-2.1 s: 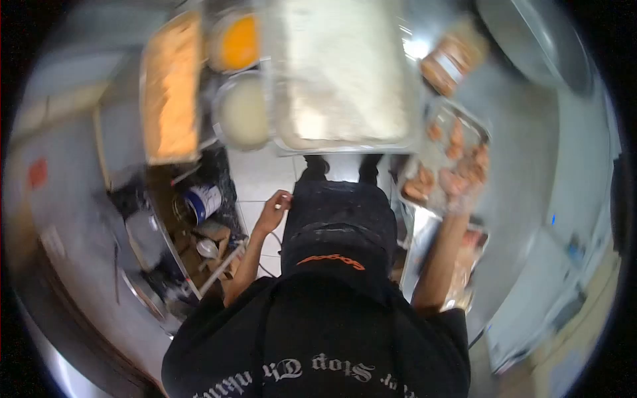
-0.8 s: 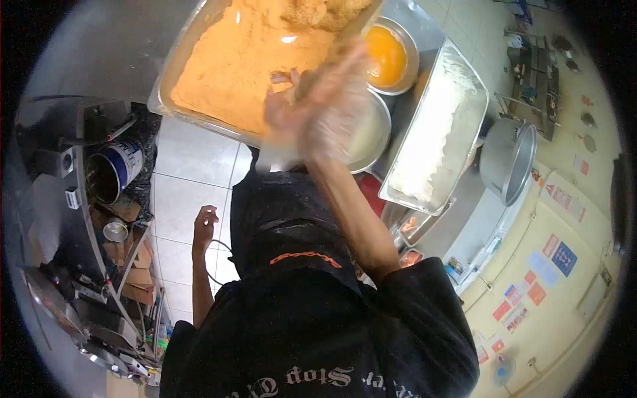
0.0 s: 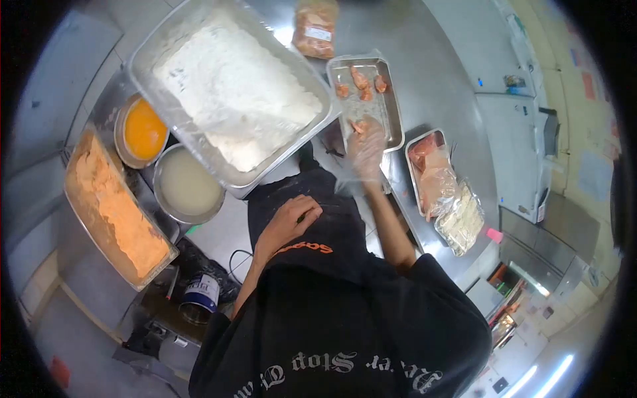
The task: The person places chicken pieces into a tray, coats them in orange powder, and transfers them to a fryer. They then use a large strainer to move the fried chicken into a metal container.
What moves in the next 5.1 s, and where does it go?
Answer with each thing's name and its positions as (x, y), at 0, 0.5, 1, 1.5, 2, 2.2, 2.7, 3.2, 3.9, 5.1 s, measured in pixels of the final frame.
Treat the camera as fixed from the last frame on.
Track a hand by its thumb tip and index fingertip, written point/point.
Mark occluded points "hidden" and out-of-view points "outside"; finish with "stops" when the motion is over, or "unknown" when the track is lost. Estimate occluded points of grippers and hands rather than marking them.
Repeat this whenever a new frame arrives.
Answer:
raw chicken wings: (358, 127) (387, 119) (514, 160) (504, 173) (503, 180) (505, 187) (435, 168) (421, 190) (419, 122) (387, 127)
left hand: (321, 209)/(315, 207) (348, 161)/(343, 161) (349, 166)/(345, 165) (343, 176)/(338, 176) (354, 178)/(345, 180) (349, 184)/(338, 186) (314, 196)/(310, 195) (319, 196)/(316, 196) (339, 168)/(335, 168) (310, 178)/(308, 179)
right hand: (353, 130)/(363, 117) (383, 107)/(378, 107) (526, 161)/(527, 148) (510, 175)/(507, 169) (533, 200)/(528, 200) (535, 207)/(528, 211) (457, 163)/(441, 158) (480, 205)/(465, 198) (435, 115)/(425, 114) (373, 81)/(372, 77)

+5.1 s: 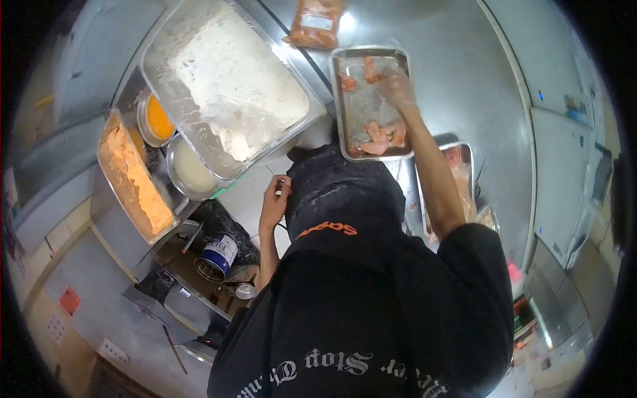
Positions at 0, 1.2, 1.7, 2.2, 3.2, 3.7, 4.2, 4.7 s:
marinated chicken drumettes: (372, 74) (374, 271) (417, 308) (363, 78) (349, 84) (437, 318) (441, 340) (296, 223)
left hand: (289, 180)/(289, 179) (281, 196)/(281, 194) (284, 189)/(285, 189) (283, 189)/(283, 190) (280, 181)/(281, 180) (285, 182)/(286, 183) (283, 191)/(283, 190) (259, 209)/(260, 208)
right hand: (383, 77)/(383, 72) (415, 265)/(367, 241) (447, 274)/(419, 255) (355, 66)/(362, 62) (345, 77)/(346, 75) (473, 250)/(427, 264) (466, 312)/(408, 343) (250, 213)/(194, 202)

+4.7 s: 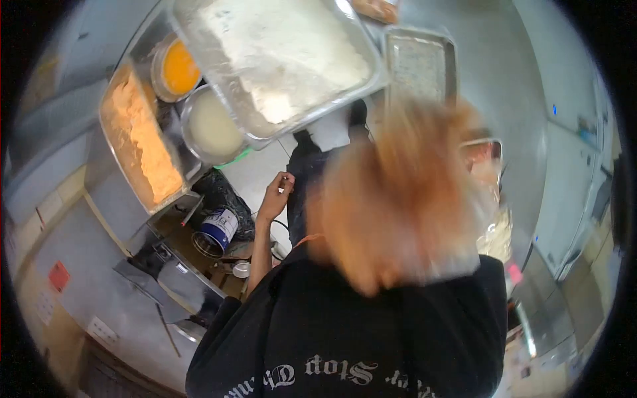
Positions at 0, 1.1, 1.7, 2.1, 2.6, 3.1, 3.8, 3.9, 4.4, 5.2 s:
raw chicken wings: (427, 122) (427, 122) (427, 122) (427, 122) (435, 113) (465, 119) (448, 109) (448, 109) (448, 109) (451, 105)
marinated chicken drumettes: (408, 189) (167, 140) stops
labelled plastic bag of marinated chicken: (375, 9) (375, 9) (375, 9) (375, 9) (375, 9) (375, 9) (375, 9) (375, 9) outside outside
left hand: (292, 179)/(292, 178) (199, 220)/(201, 219) (187, 226)/(188, 217) (266, 218)/(266, 214) (377, 185)/(373, 180) (394, 158)/(389, 155) (423, 122)/(417, 106) (429, 127)/(429, 115) outside outside
right hand: (469, 157)/(371, 122) (127, 174)/(131, 171) (150, 148)/(154, 115) (359, 152)/(382, 150) (428, 115)/(437, 103) (470, 111)/(461, 101) (410, 76)/(434, 54) (425, 66)/(441, 54) (483, 123)/(480, 124) (460, 108)/(466, 97)

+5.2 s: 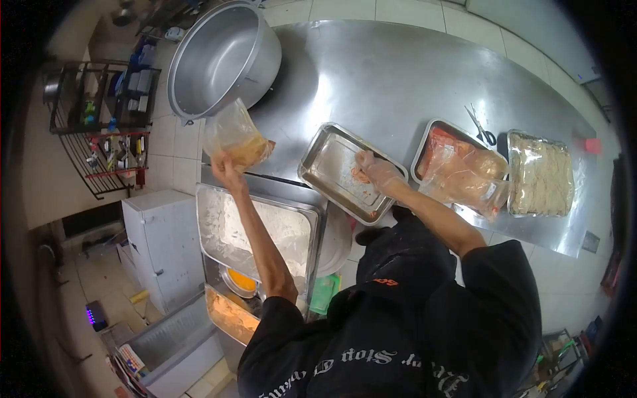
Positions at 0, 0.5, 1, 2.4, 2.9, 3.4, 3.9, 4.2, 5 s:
labelled plastic bag of marinated chicken: (239, 142) (315, 139) (313, 143) (313, 143) hidden hidden hidden hidden hidden
left hand: (222, 149)/(222, 144) (292, 129)/(292, 130) (360, 258)/(345, 255) (271, 373)/(275, 372) (272, 372)/(273, 370) (301, 397)/(296, 390) outside outside outside
right hand: (367, 165)/(362, 153) (401, 169)/(405, 161) (308, 222)/(305, 198) (277, 377)/(279, 374) (278, 370)/(279, 367) (306, 396)/(307, 391) outside outside outside

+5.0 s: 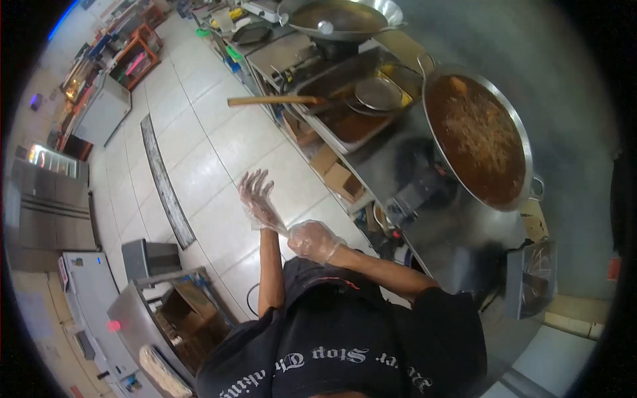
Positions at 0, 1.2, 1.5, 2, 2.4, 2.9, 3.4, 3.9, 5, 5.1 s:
large wire strainer with wooden handle: (314, 100) (292, 17) (263, 15) outside outside outside outside (462, 21) (562, 170) (559, 190)
small metal mesh skimmer: (376, 95) (363, 57) (373, 89) (384, 111) (378, 89) (387, 102) stops
left hand: (245, 187)/(248, 169) (249, 6)/(248, 12) (218, 14)/(215, 4) outside outside outside outside unknown
right hand: (296, 241)/(300, 241) (338, 87)/(327, 84) (303, 126)/(305, 134) (338, 144)/(344, 148) (339, 114)/(343, 121) (298, 82)/(306, 80) (279, 80)/(288, 81) outside (560, 98)/(563, 107) (563, 128)/(566, 134)

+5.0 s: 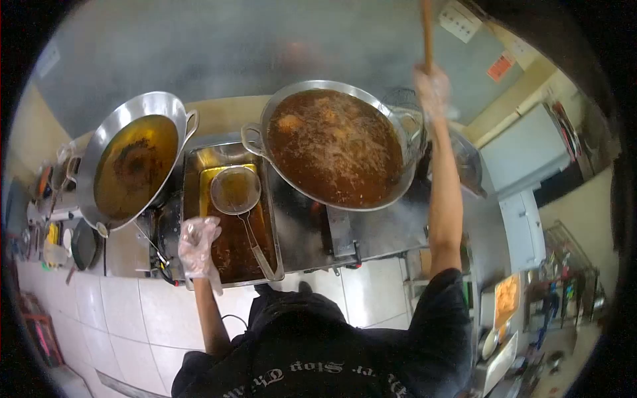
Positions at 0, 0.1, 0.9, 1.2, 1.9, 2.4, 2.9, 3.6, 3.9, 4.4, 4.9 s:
large wire strainer with wooden handle: (428, 99) (434, 112) (418, 152) (421, 194) (398, 166) (405, 142) (409, 167) (389, 187) (393, 178) (394, 169) (407, 160)
left hand: (210, 223)/(202, 219) (203, 245)/(195, 243) (246, 281)/(239, 281) (222, 295)/(216, 297) (187, 297)/(182, 298) (207, 286)/(200, 285) (250, 253)/(246, 254) (211, 268)/(204, 267) (202, 270)/(195, 267) (259, 253)/(244, 253) (259, 257)/(253, 255)
right hand: (416, 67)/(419, 69) (427, 86)/(430, 87) (445, 139)/(445, 139) (460, 188)/(456, 195) (430, 133)/(426, 141) (440, 121)/(438, 119) (444, 157)/(441, 163) (432, 183)/(425, 188) (431, 171)/(422, 175) (427, 163)/(419, 165) (438, 149)/(438, 155)

